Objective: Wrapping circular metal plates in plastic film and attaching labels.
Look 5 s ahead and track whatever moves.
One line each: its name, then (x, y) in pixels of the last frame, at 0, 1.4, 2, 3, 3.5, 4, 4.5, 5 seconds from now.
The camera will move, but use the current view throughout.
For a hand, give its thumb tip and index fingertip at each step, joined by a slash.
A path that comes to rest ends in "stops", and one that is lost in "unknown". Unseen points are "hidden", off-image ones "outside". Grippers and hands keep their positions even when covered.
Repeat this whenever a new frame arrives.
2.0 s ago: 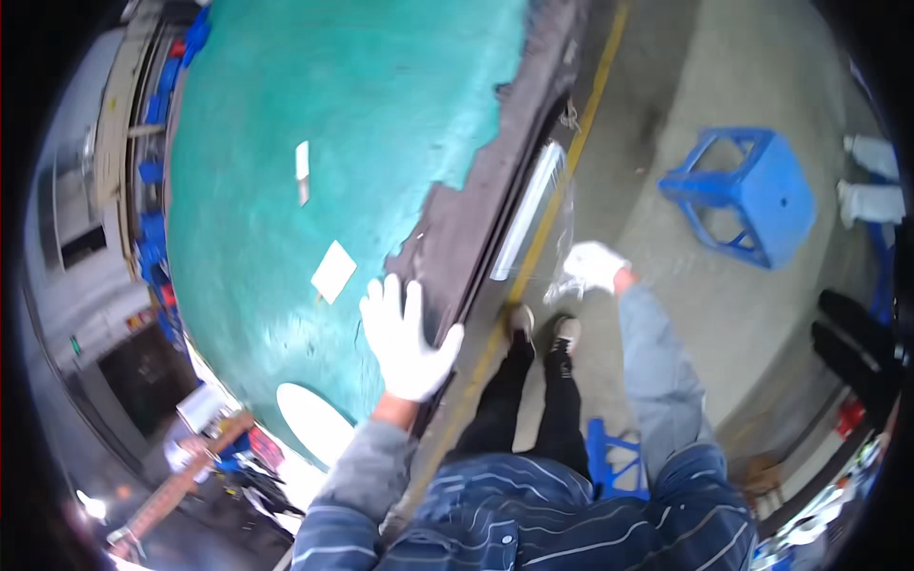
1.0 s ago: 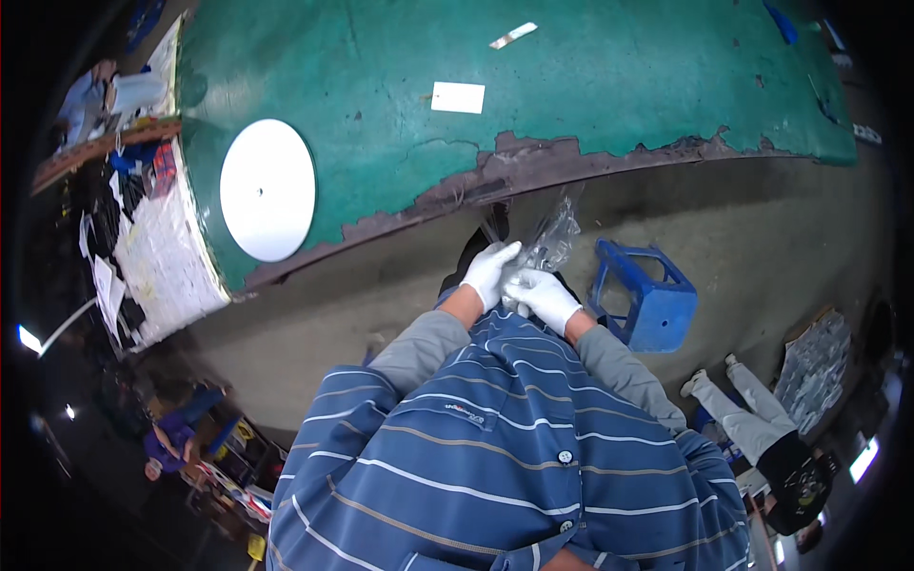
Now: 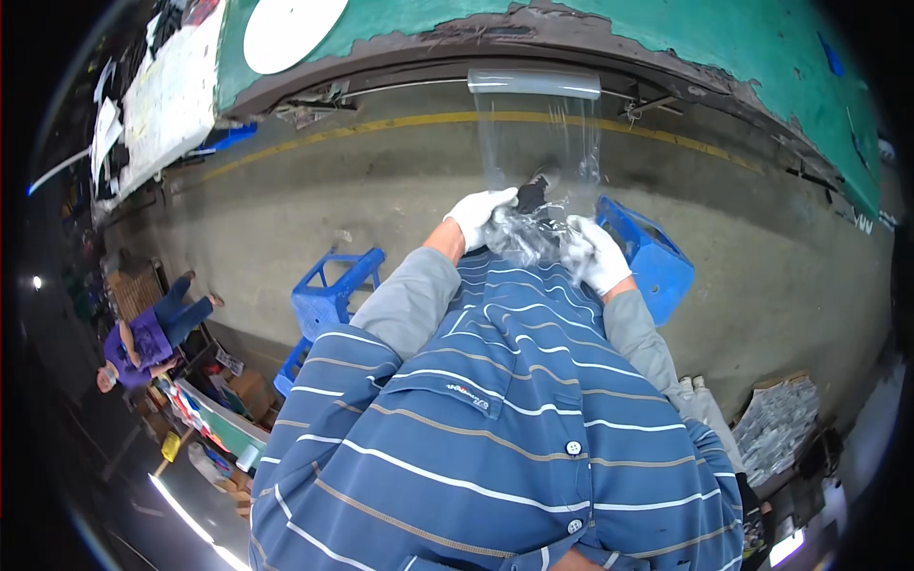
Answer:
clear plastic film: (537, 197) (541, 198) (545, 203) (534, 35) hidden outside outside outside
left hand: (509, 189)/(511, 196) (477, 221)/(477, 227) (471, 231)/(463, 233) (346, 75)/(339, 112) unknown
right hand: (592, 220)/(584, 225) (607, 232)/(600, 244) (613, 237)/(610, 253) (746, 91)/(738, 123) unknown

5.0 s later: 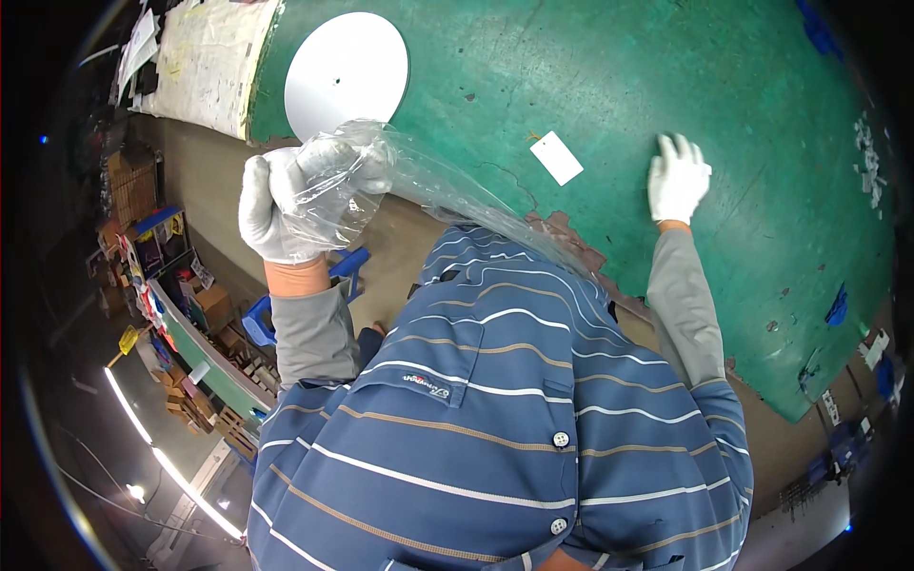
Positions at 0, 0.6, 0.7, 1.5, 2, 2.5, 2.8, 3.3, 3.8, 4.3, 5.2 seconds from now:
clear plastic film: (421, 186) (435, 177) (435, 176) (443, 163) (480, 149) (529, 149) (528, 157) (531, 146) (591, 133) (462, 170) (625, 98)
white paper label tag: (556, 157) (556, 157) (556, 158) (558, 164) (683, 147) stops
small blade with white taped handle: (706, 170) (703, 164) (703, 164) (703, 164) (703, 164) (703, 164) (703, 164) (696, 162) (733, 178) stops
left hand: (253, 157)/(281, 205) (264, 134)/(282, 162) (264, 133)/(282, 159) (290, 105)/(339, 76) (309, 59)/(385, 45) (361, 19)/(450, 21) (347, 37)/(429, 28) (349, 33)/(428, 21) outside/(511, 23) (321, 102)/(312, 151) outside
right hand: (664, 161)/(667, 142) (588, 163)/(587, 139) (559, 151)/(553, 125) (562, 141)/(564, 136) (699, 141)/(702, 133) (682, 193)/(697, 189) (670, 175)/(685, 170) (697, 173)/(705, 163) (682, 194)/(698, 189) (488, 160)/(462, 163) (732, 99)/(733, 95)

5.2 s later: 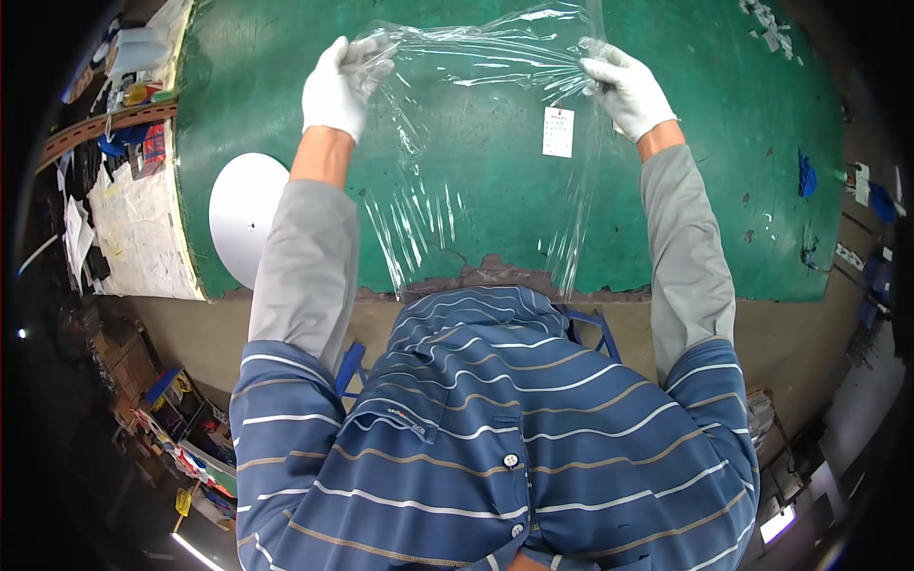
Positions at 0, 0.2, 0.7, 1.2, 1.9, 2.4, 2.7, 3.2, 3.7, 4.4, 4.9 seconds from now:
clear plastic film: (483, 128) (483, 121) (491, 142) (496, 114) (503, 114) (510, 129) (513, 130) (497, 138) (493, 133) stops
small blade with white taped handle: (618, 128) (618, 128) (618, 128) (618, 128) (618, 128) (618, 128) (638, 126) (627, 129) (626, 127) (631, 151) hidden
left hand: (345, 42)/(369, 42) (367, 42)/(390, 43) (416, 57)/(434, 66) (398, 51)/(418, 57) (508, 67)/(504, 33) (515, 68)/(509, 33) (515, 64)/(511, 29) (516, 61)/(508, 28) (511, 58)/(506, 25) (507, 58)/(499, 25) unknown
right hand: (585, 62)/(584, 56) (575, 65)/(574, 62) (586, 115)/(578, 113) (572, 66)/(576, 73) (561, 40)/(567, 45) (638, 114)/(658, 102) (613, 133)/(642, 129) (600, 131)/(634, 131) (601, 128)/(638, 128) (631, 171)/(642, 155) (617, 148)/(629, 135)

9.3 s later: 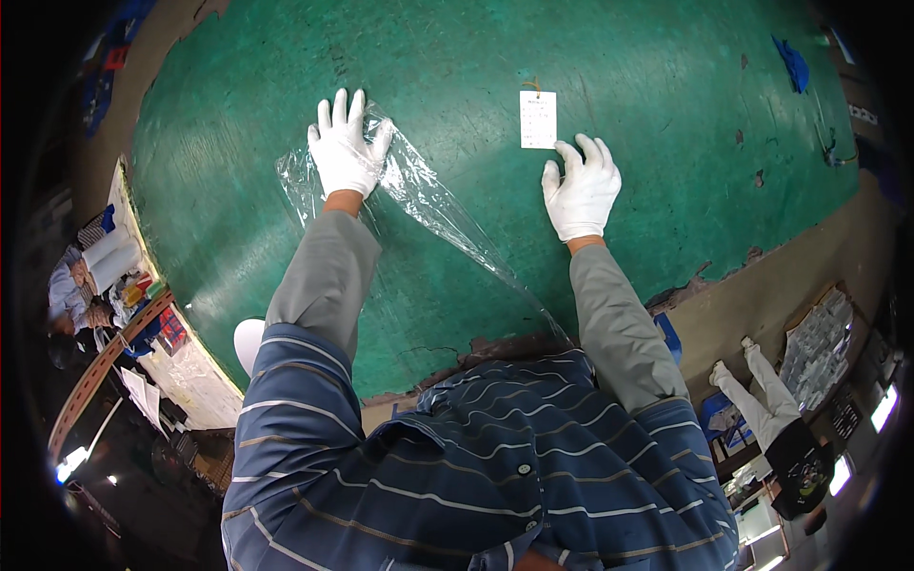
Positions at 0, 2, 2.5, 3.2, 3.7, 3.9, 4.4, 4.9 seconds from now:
clear plastic film: (414, 228) (414, 228) (414, 228) (414, 228) (414, 226) (420, 220) (433, 206) (440, 185)

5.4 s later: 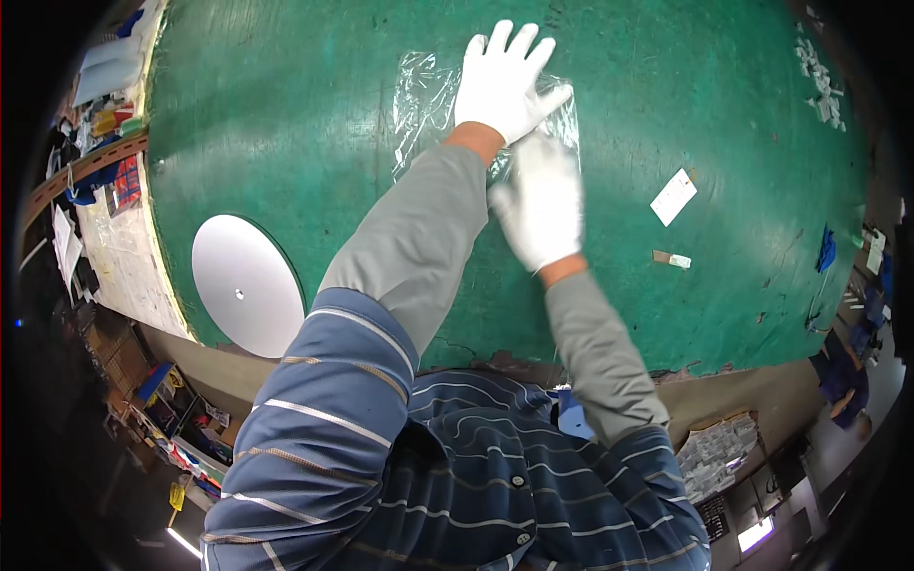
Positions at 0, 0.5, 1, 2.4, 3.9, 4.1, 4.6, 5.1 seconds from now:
clear plastic film: (488, 207) (525, 181) (511, 202) (478, 115) stops
round silver metal plate: (246, 287) (246, 287) (246, 287) (246, 287) (496, 283) (499, 273) (507, 270) (507, 270)
left hand: (571, 87)/(551, 41) (560, 71)/(546, 37) (505, 78)/(485, 49) (273, 313)/(253, 320) (465, 354)/(459, 314) (474, 345)/(471, 315) (419, 320)/(405, 312) (408, 305)/(392, 301)
right hand: (520, 188)/(539, 148) (594, 95)/(635, 69) (563, 111)/(590, 82) (586, 89)/(614, 65) (569, 107)/(581, 71) (571, 106)/(582, 70) (565, 102)/(578, 65) (675, 93)/(667, 72)

